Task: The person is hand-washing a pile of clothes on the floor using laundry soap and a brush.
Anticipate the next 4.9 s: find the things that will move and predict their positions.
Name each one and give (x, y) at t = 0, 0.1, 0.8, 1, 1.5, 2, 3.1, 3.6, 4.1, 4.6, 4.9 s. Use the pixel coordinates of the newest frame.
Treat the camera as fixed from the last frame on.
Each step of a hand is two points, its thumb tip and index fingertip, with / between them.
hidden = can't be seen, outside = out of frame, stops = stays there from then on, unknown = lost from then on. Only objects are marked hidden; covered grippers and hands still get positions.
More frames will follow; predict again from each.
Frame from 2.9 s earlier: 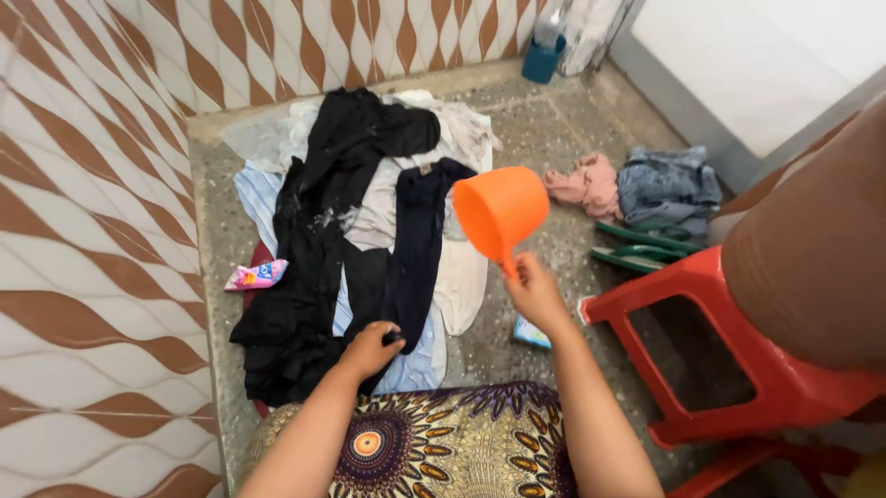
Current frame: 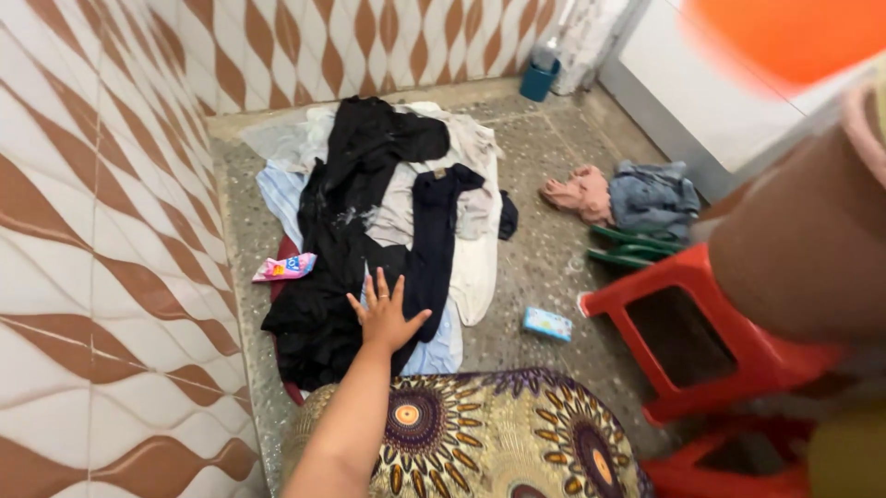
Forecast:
orange plastic water scoop: hidden (623, 135) (484, 223) (519, 212) (573, 259) stops
long navy blue garment: (432, 249) (434, 249) (424, 242) (423, 235) (428, 249) (438, 326) (460, 293) (452, 297) stops
pink detergent sachet: (285, 267) (285, 267) (285, 267) (285, 267) (285, 267) (285, 267) (281, 268) (331, 237) (448, 289) (414, 287) (428, 281)
left hand: (427, 312)/(398, 275) (434, 309)/(403, 275) (437, 320)/(417, 278) (428, 321)/(418, 280) (431, 320)/(433, 311) (454, 376)/(470, 372) (302, 275)/(287, 271) (319, 241)/(315, 245) (430, 290)/(427, 284) (414, 279)/(410, 275) (431, 292)/(431, 282)

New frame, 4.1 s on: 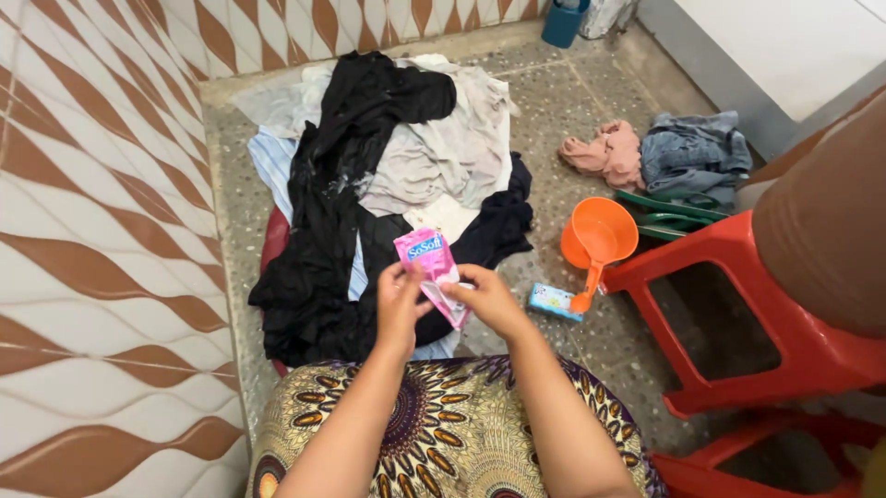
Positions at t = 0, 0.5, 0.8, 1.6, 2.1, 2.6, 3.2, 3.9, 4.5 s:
pink detergent sachet: (432, 271) (397, 268) (415, 261) (482, 277) (464, 279) (442, 291) (458, 248) (490, 219) (277, 246)
left hand: (419, 270)/(418, 264) (404, 259)/(401, 254) (425, 272)/(427, 261) (366, 270)/(378, 270) (367, 272)/(377, 272) (367, 271)/(378, 270) (369, 271)/(379, 270) (415, 264)/(413, 263) (290, 261)/(297, 262)
right hand: (443, 293)/(440, 282) (436, 283)/(444, 285) (444, 277)/(449, 262) (486, 262)/(487, 279) (476, 277)/(488, 288) (461, 297)/(476, 291) (485, 250)/(497, 249) (501, 207)/(498, 209) (473, 264)/(467, 263)

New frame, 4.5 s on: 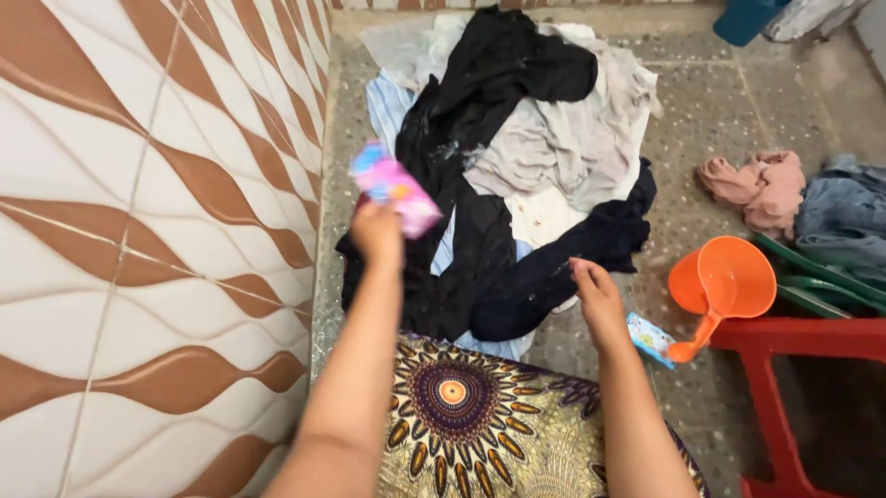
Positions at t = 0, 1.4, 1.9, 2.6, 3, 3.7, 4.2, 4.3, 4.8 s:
long navy blue garment: (556, 271) (561, 259) (529, 267) (555, 268) (536, 294) (552, 274) (586, 242) (571, 268) (529, 270)
pink detergent sachet: (395, 191) (313, 225) stops
left hand: (393, 205)/(398, 208) (522, 325)/(503, 272) (515, 313)/(510, 296) (526, 321)/(510, 291) (525, 323)/(514, 294) (523, 316)/(518, 292) (521, 272)/(517, 265) (505, 288)/(503, 280) (510, 298)/(506, 261)
right hand: (580, 265)/(570, 261) (576, 223)/(595, 221) (519, 287)/(527, 276) (561, 255)/(571, 249) (533, 315)/(539, 306) (560, 261)/(570, 258) (659, 252)/(668, 242) (639, 264)/(661, 255) (498, 288)/(513, 291)

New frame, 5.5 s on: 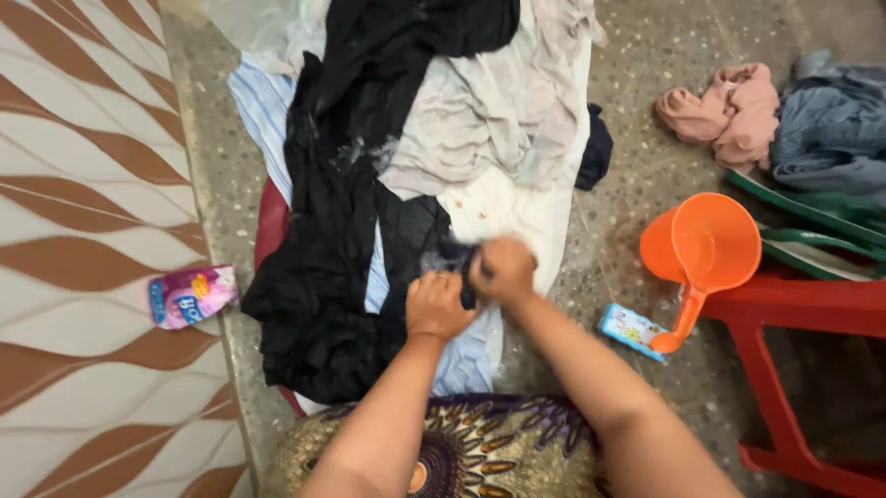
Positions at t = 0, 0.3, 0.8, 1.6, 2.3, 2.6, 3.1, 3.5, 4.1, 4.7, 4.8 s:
long navy blue garment: (457, 270) (467, 270) (469, 263) (427, 283) (456, 302) (453, 322) (450, 284) (451, 316) (459, 306) (460, 284) (462, 289)
left hand: (471, 305)/(456, 286) (476, 306)/(452, 268) (483, 301)/(460, 266) (403, 285)/(394, 259) (441, 275)/(441, 266) (438, 264)/(436, 268) (457, 268)/(439, 273) (445, 277)/(423, 272) (456, 279)/(424, 249) (458, 271)/(443, 269) (456, 274)/(438, 255)
right hand: (474, 258)/(484, 256) (470, 261)/(487, 257) (496, 237)/(510, 230) (457, 256)/(461, 259) (478, 280)/(484, 276) (460, 275)/(460, 271) (465, 276)/(476, 280) (457, 265)/(454, 271) (471, 274)/(480, 269) (465, 281)/(475, 270) (470, 273)/(493, 256)

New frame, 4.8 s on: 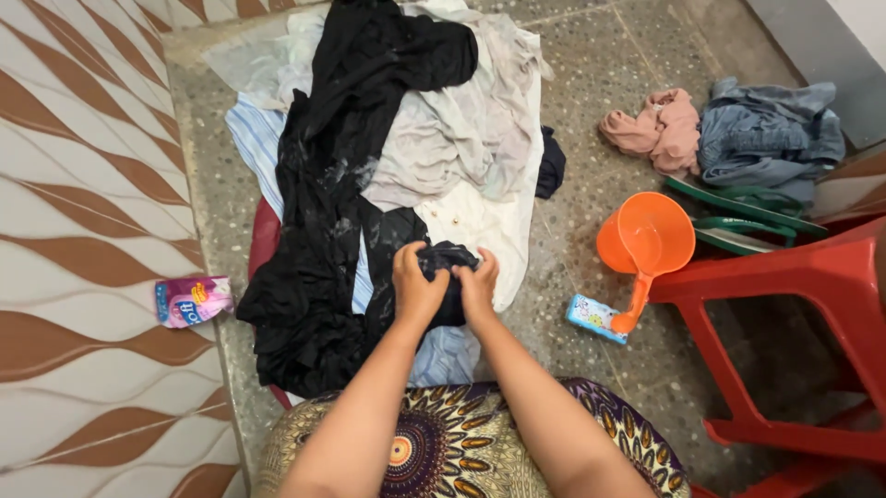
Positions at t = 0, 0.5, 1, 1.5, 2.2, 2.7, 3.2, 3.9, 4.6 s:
long navy blue garment: (447, 279) (449, 281) (439, 285) (436, 311) (429, 301) (524, 239) (706, 133) stops
long narrow black garment: (392, 238) (392, 238) (392, 238) (392, 238) (392, 238) (392, 238) (392, 238) (410, 269) (504, 357)
left hand: (441, 265)/(423, 249) (446, 258)/(443, 272) (437, 275)/(404, 238) (432, 268)/(428, 274) (414, 268)/(416, 262) (338, 268)/(342, 262) (353, 260)/(360, 261) (371, 251)/(377, 259) (393, 238)/(466, 257)
right hand: (455, 268)/(474, 252) (462, 257)/(460, 264) (443, 294)/(465, 251) (433, 294)/(438, 281) (431, 330)/(439, 278) (564, 231)/(562, 222) (576, 159)/(569, 156) (436, 309)/(430, 288) (547, 424)/(522, 395)

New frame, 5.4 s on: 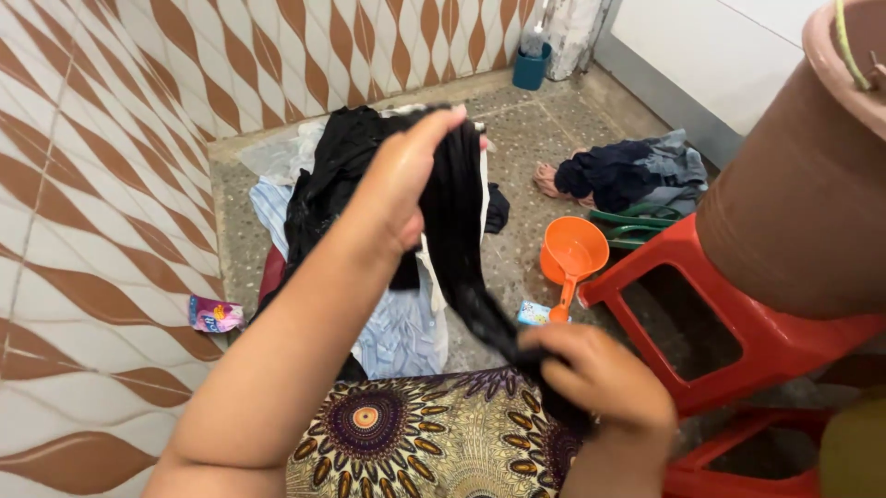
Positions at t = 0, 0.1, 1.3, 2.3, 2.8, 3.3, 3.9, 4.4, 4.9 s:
pink detergent sachet: (215, 314) (215, 314) (215, 314) (202, 302) (249, 241) (462, 297) (461, 269) (449, 269) (422, 273)
long narrow black garment: (457, 228) (454, 210) (468, 231) (445, 275) stops
left hand: (459, 114)/(479, 140) (462, 103)/(481, 126) (462, 319)/(457, 290) (252, 301)/(238, 322) (291, 267)/(285, 263) (469, 324)/(466, 319) (385, 280)/(383, 285) stops
right hand: (552, 371)/(523, 346) (536, 353)/(520, 324) (482, 288)/(471, 264) (474, 321)/(475, 312) (463, 294)/(461, 285) (476, 299)/(468, 294) (499, 276)/(506, 284) (493, 276)/(508, 290) (480, 286)/(497, 288)

